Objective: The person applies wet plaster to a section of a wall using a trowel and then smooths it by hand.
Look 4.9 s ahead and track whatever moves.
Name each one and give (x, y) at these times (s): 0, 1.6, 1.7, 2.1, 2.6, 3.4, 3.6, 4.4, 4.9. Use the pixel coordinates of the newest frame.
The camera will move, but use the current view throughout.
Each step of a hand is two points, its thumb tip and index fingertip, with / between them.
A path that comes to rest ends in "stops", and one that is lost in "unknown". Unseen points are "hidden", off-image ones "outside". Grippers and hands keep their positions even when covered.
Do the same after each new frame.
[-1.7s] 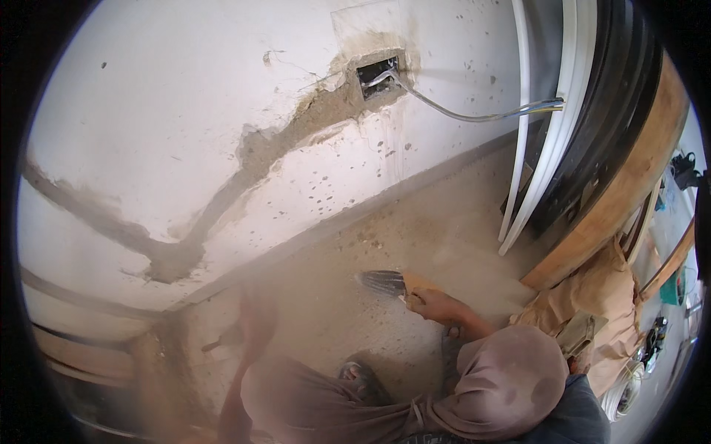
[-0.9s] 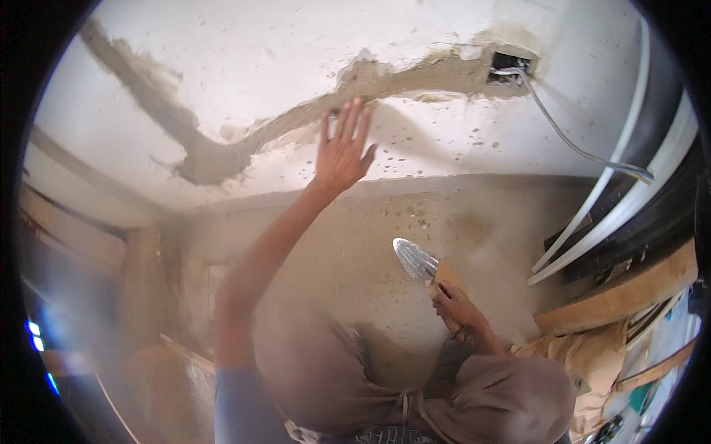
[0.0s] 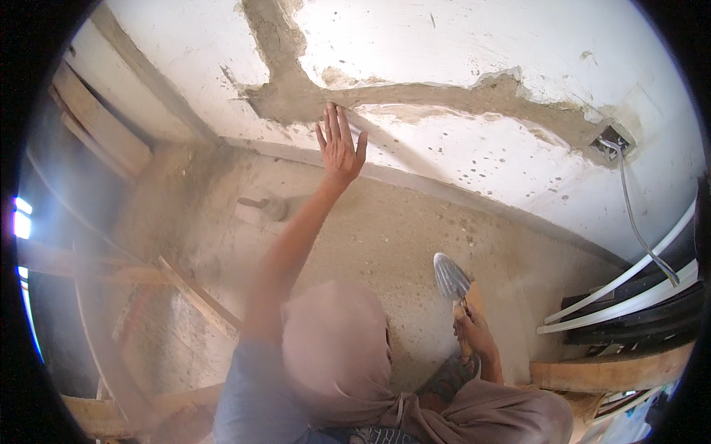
metal trowel with wooden handle: (453, 280) (419, 282) (414, 281) (405, 282) (419, 273) (589, 98) hidden outside hidden
left hand: (365, 132)/(337, 107) (363, 109)/(350, 79) (365, 96)/(349, 64) unknown
right hand: (459, 315)/(456, 316) (423, 318)/(429, 312) (422, 319)/(428, 313) (416, 313)/(420, 304) (424, 310)/(428, 302) (595, 200)/(588, 181) unknown

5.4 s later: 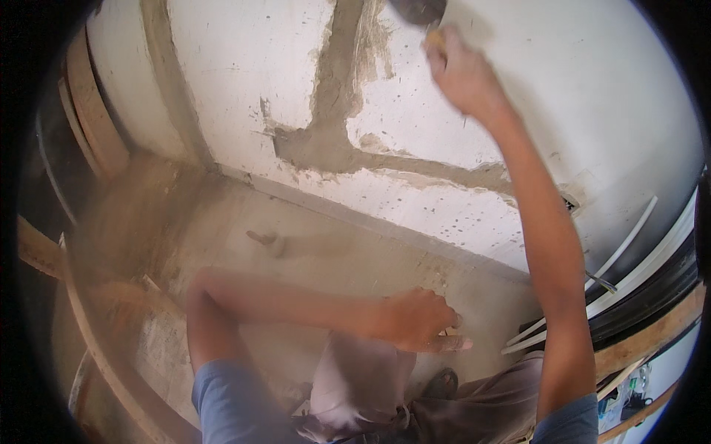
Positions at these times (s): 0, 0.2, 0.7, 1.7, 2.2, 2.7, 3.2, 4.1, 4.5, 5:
metal trowel with wooden handle: (420, 11) (386, 116) (439, 80) (397, 131) (408, 140) (382, 157) (386, 154) (385, 139) (395, 135) (386, 145)
left hand: (468, 348)/(453, 332) (470, 350)/(454, 333) (465, 351)/(449, 333) (457, 368)/(455, 342) (444, 375)/(450, 342) (444, 369)/(449, 339) (447, 370)/(445, 342) stops
right hand: (428, 57)/(446, 35) (415, 144)/(423, 124) (438, 149)/(448, 145) (383, 184)/(393, 181) (387, 195)/(398, 193) (392, 197)/(403, 195) (398, 196)/(409, 194) (387, 190)/(398, 187) (383, 189)/(393, 188) (387, 191)/(398, 190)

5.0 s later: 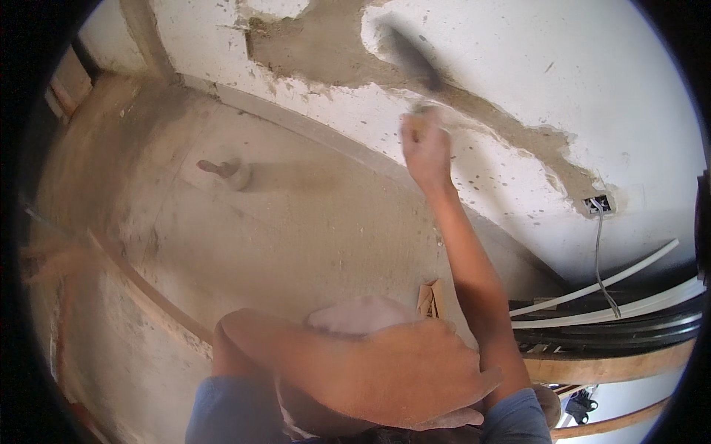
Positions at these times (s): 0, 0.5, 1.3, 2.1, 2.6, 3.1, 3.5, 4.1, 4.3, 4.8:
metal trowel with wooden handle: (413, 59) (386, 80) (446, 74) (429, 52) (389, 66) (397, 60) (400, 62) (395, 221) (399, 184) (402, 183)
left hand: (466, 417)/(464, 377) (467, 417)/(464, 378) (464, 417)/(460, 380) (467, 417)/(453, 381) (465, 416)/(454, 379) (469, 415)/(458, 377) (466, 418)/(463, 377) (530, 318)/(529, 283) (451, 121)/(438, 74) (385, 97)/(382, 54)
right hand: (401, 120)/(417, 123) (399, 128)/(413, 128) (407, 126)/(420, 128) (391, 112)/(406, 112) (388, 119)/(404, 120) (392, 120)/(409, 118) (399, 119)/(415, 117) (448, 237)/(445, 220) (427, 214)/(429, 203) (364, 245)/(355, 231)

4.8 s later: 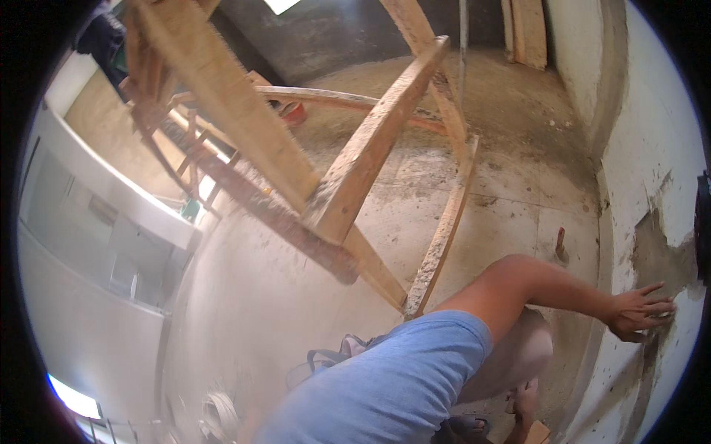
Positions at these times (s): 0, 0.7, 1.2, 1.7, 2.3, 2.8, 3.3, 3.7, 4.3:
metal trowel with wooden handle: (575, 393) (575, 397) (651, 331) (653, 308) (567, 361) hidden (645, 392) (654, 331) (646, 372)
left hand: (641, 342)/(669, 316) (596, 374)/(608, 360) (608, 360)/(614, 351) (598, 305)/(605, 291) (638, 358)/(660, 326) (607, 329)/(606, 335) (594, 309)/(597, 320) (588, 300)/(593, 300) (587, 298)/(589, 293)
right hand: (518, 379)/(527, 371) (532, 420)/(541, 419) (612, 360)/(616, 360) (617, 339)/(617, 343) (542, 370)/(539, 371) (602, 410)/(604, 403) (618, 368)/(616, 364) (621, 354)/(617, 354) (621, 357)/(620, 353)

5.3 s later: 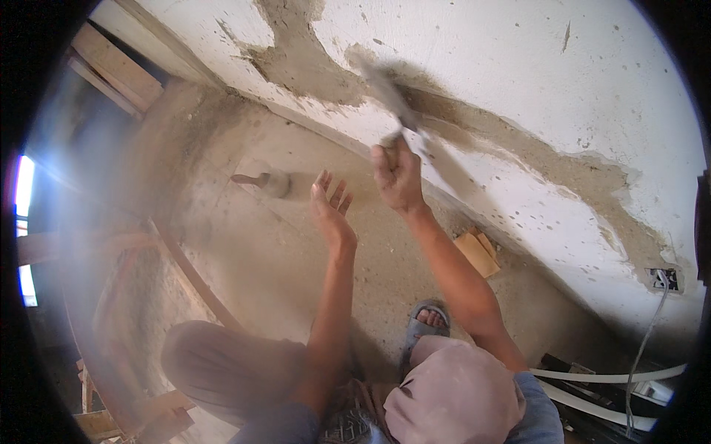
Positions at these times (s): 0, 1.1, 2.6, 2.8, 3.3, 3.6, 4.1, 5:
metal trowel with wooden handle: (389, 97) (394, 248) (417, 139) (396, 135) (415, 138) (401, 130) (410, 127) (382, 140)
left hand: (313, 184)/(322, 172) (534, 196)/(519, 133) (407, 177)/(441, 200) (398, 173)/(433, 190) (411, 175)/(444, 188) (393, 182)/(434, 176) (431, 196)/(448, 180) (377, 198)/(406, 182)
right hand: (379, 145)/(380, 146) (403, 288)/(404, 282) (415, 196)/(406, 210) (408, 191)/(403, 207) (419, 197)/(412, 210) (413, 193)/(407, 201) (434, 196)/(427, 198) (389, 191)/(382, 209)

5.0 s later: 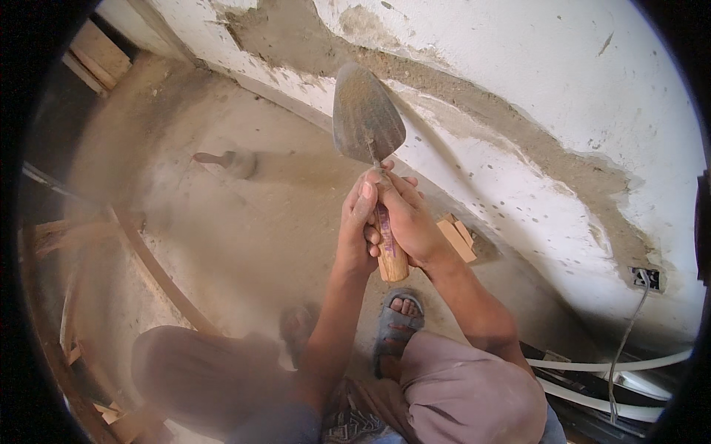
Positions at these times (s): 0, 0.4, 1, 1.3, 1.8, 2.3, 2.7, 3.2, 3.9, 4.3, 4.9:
metal trowel with wooden handle: (368, 118) (390, 128) (488, 198) (509, 208) (535, 210) (524, 204) (519, 202) (503, 188) (484, 172) (480, 171) (459, 155)
left hand: (360, 182)/(389, 165) (390, 199)/(411, 180) (490, 253)/(492, 235) (527, 264)/(533, 259) (548, 263)/(549, 274) (538, 256)/(537, 271) (534, 249)/(534, 265) (526, 232)/(531, 253) (514, 217)/(515, 242) (502, 214)/(511, 228) (490, 199)/(503, 213)
right hand: (373, 174)/(363, 194) (398, 192)/(383, 200) (490, 271)/(498, 244) (520, 285)/(541, 248) (548, 284)/(558, 252) (539, 274)/(549, 242) (537, 266)/(544, 232) (530, 258)/(537, 222) (521, 240)/(522, 207) (514, 239)/(516, 202) (505, 227)/(504, 194)

